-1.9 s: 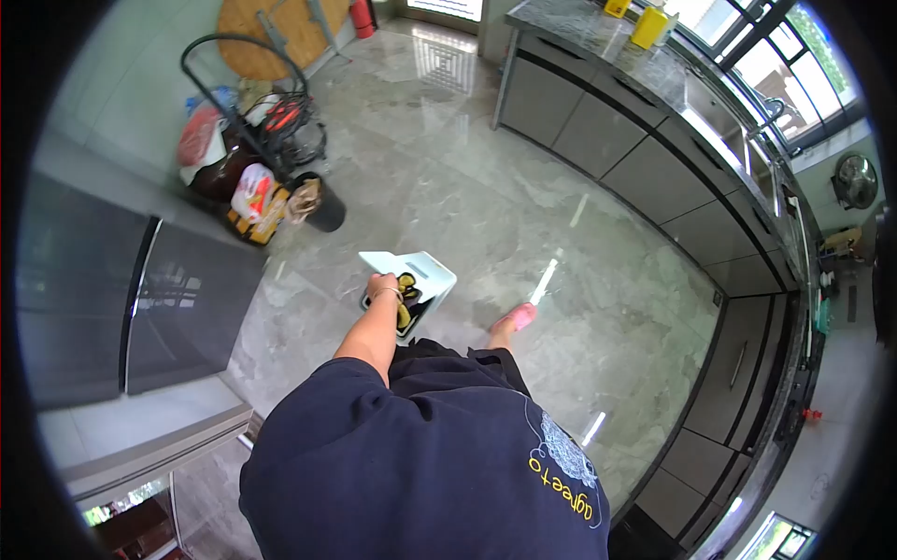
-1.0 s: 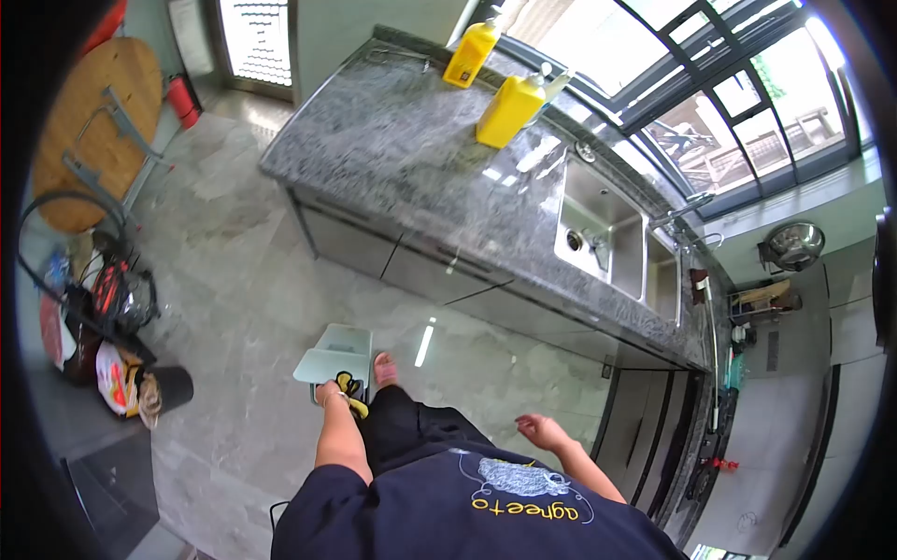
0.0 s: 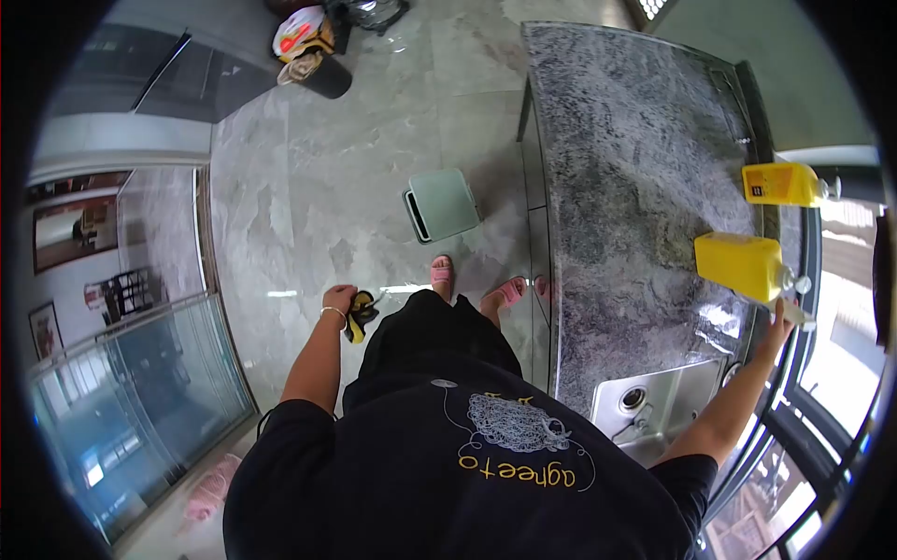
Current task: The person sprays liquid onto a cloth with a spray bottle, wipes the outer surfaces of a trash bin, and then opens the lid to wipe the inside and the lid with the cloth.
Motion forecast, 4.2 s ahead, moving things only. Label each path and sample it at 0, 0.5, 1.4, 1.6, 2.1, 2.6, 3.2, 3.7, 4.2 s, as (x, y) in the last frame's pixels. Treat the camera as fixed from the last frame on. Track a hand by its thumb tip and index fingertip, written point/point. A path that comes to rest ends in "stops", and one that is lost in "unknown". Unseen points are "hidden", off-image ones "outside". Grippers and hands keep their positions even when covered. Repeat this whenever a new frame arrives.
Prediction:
yellow and gray cloth: (359, 315) (382, 325) (321, 343) (314, 352) (311, 356) (312, 372) (359, 363) (359, 358) (382, 310)
white spray bottle: (785, 311) (749, 340) (468, 309) (462, 307) (449, 313) (459, 356) (416, 408) (384, 398) (491, 415)
left hand: (356, 287)/(354, 287) (383, 307)/(378, 301) (321, 324)/(318, 319) (314, 332)/(312, 327) (311, 336)/(308, 333) (299, 351)/(315, 355) (350, 361)/(362, 338) (349, 339)/(372, 332) (359, 279)/(391, 278)
right hand: (781, 302)/(791, 300) (770, 350)/(780, 351) (429, 265)/(440, 264) (417, 263)/(427, 263) (410, 276)/(423, 271) (438, 327)/(451, 315) (403, 415)/(407, 406) (364, 411)/(370, 403) (499, 438)/(508, 435)

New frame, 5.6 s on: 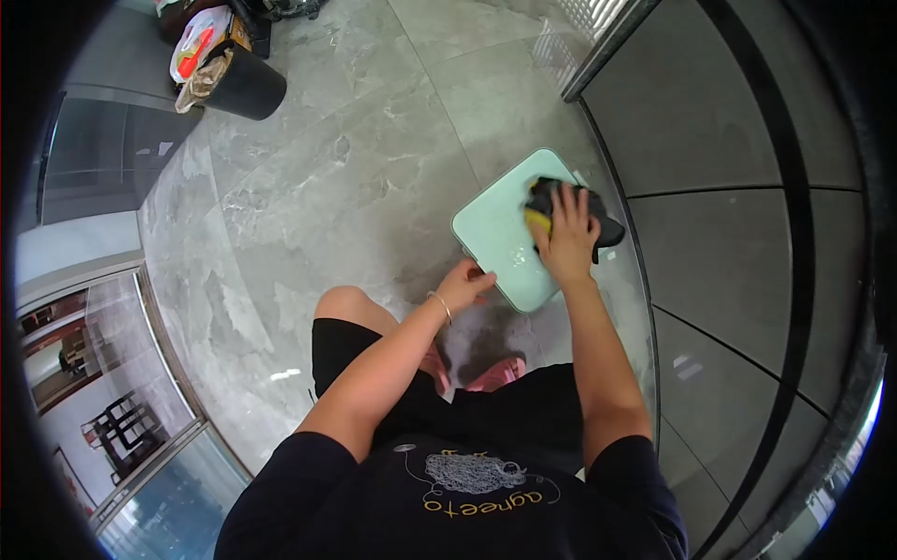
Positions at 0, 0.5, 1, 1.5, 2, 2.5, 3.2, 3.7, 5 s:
mint green pedal trash bin: (513, 231) (528, 238) (544, 232) (546, 234) (543, 242) stops
yellow and gray cloth: (572, 217) (553, 175) (519, 191) (527, 275) (564, 270) (563, 243) (529, 234) (527, 276) (560, 287)
left hand: (491, 275)/(482, 263) (503, 276)/(496, 269) (483, 260)/(464, 243) (479, 208)/(483, 203) (481, 209)/(484, 205) (487, 212)/(486, 206) (482, 213)/(484, 213) (483, 212)/(486, 211) (538, 323)/(547, 257)
right hand: (537, 220)/(555, 194) (516, 192)/(529, 170) (493, 217)/(504, 188) (510, 298)/(520, 273) (534, 276)/(553, 255) (530, 239)/(549, 220) (498, 248)/(518, 222) (505, 292)/(525, 264) unknown

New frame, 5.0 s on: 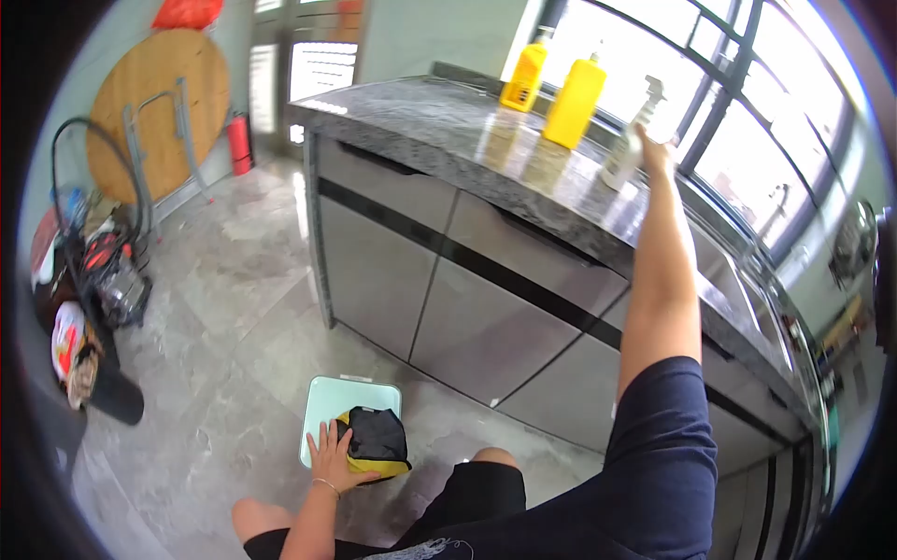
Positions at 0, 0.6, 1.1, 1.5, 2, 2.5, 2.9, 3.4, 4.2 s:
yellow and gray cloth: (373, 442) (367, 456) (266, 462) (304, 447) (302, 446) (304, 445) (288, 452) (256, 440) outside
white spray bottle: (629, 144) (625, 141) (599, 182) (411, 403) (417, 417) (431, 450) (478, 433) (627, 162) (607, 146)
small gray scouring pad: hidden hidden hidden hidden hidden hidden hidden (763, 160) (680, 300)
left hand: (379, 474)/(349, 430) (364, 475)/(366, 460) (267, 464)/(255, 456) (310, 455)/(288, 449) (310, 455)/(289, 448) (309, 455)/(289, 448) (288, 452)/(281, 449) (235, 428)/(238, 424) outside
right hand: (635, 125)/(667, 128) (622, 104)/(649, 100) (662, 143)/(660, 123) (365, 396)/(350, 373) (357, 413)/(356, 401) (393, 472)/(387, 456) (434, 435)/(431, 414) (638, 95)/(640, 80) (682, 288)/(693, 296)

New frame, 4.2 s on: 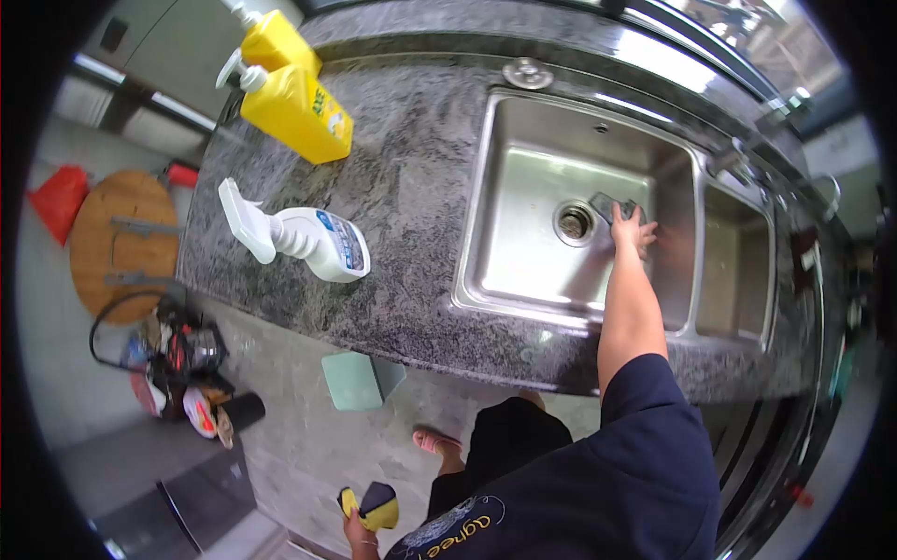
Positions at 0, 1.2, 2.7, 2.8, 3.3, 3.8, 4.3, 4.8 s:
yellow and gray cloth: (370, 507) (355, 438) (346, 384) (345, 384) (346, 381) (345, 403) (357, 402) (357, 402)
small gray scouring pad: (614, 211) (338, 375) (330, 375) (319, 370) (319, 372) (318, 372) (321, 371) hidden
left hand: (351, 506)/(353, 501) (333, 447)/(331, 446) (334, 402)/(330, 401) (334, 402)/(330, 401) (336, 401)/(331, 400) (342, 428)/(334, 419) (379, 452)/(375, 446) (360, 463)/(373, 449)
right hand: (608, 206)/(634, 206) (330, 380)/(331, 373) (333, 371)/(332, 367) (325, 364)/(325, 361) (323, 362)/(322, 359) (323, 360)/(322, 357) (323, 358)/(320, 353) (320, 357)/(317, 350)

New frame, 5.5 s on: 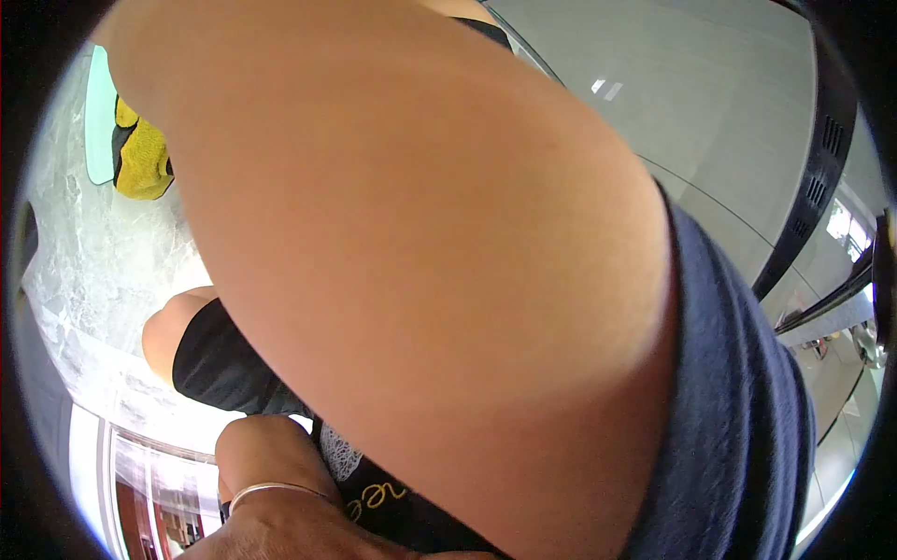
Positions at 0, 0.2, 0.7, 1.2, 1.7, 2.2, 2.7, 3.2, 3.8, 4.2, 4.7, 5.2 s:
yellow and gray cloth: (142, 154) (142, 154) (142, 154) (142, 154) (146, 148) (139, 155) (140, 154) (97, 230) (104, 206) (101, 200) (104, 192) (107, 192)
small gray scouring pad: hidden hidden hidden hidden hidden hidden hidden (131, 117) hidden hidden (126, 139) outside
left hand: outside/(266, 422) (145, 529)/(258, 377) (107, 457)/(227, 299) (99, 335)/(237, 210) (141, 127)/(120, 106) (135, 139)/(128, 130) (133, 140)/(124, 137) (78, 171)/(82, 167) (82, 160)/(95, 148) stops

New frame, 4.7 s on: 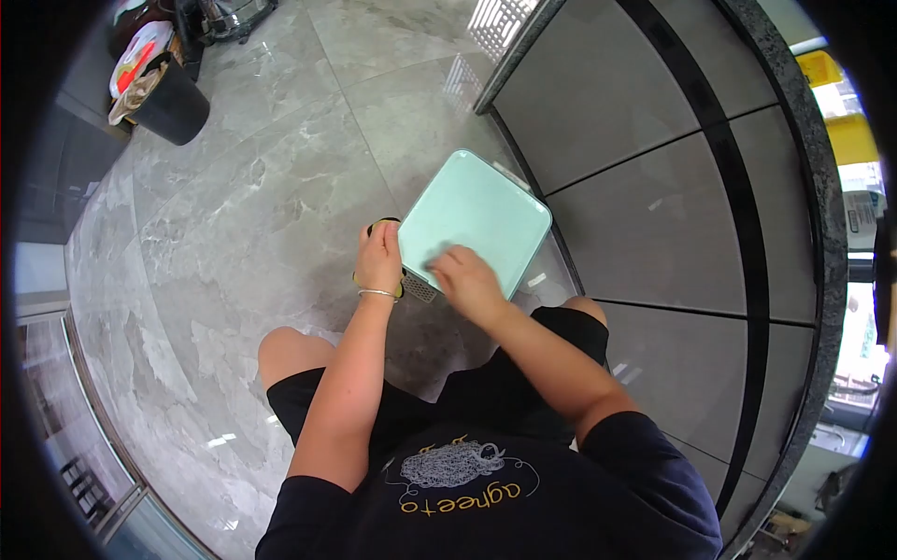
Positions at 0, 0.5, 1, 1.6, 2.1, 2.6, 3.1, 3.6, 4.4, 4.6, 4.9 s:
yellow and gray cloth: (378, 259) (380, 261) (393, 270) (393, 267) (391, 269) (393, 273) (391, 269) (372, 263) (489, 187) (438, 232) (488, 187)
small gray scouring pad: (437, 262) (527, 214) (490, 258) (499, 277) (437, 256) (416, 216) (457, 152) (571, 270) hidden hidden hidden
left hand: (392, 225)/(393, 225) (393, 225)/(392, 225) (393, 225)/(391, 223) (392, 224)/(392, 225) (393, 227)/(393, 227) (389, 225)/(393, 225) (389, 224)/(390, 226) (383, 202)/(377, 200) (403, 219)/(402, 208) (401, 238)/(398, 215) (411, 239)/(401, 215)
right hand: (451, 258)/(451, 256) (521, 217)/(522, 217) (497, 261)/(495, 258) (510, 285)/(509, 284) (452, 262)/(446, 259) (430, 221)/(429, 219) (459, 170)/(458, 167) (581, 282)/(584, 274) (440, 203)/(466, 168) (426, 264)/(430, 225) (462, 218)/(471, 185)

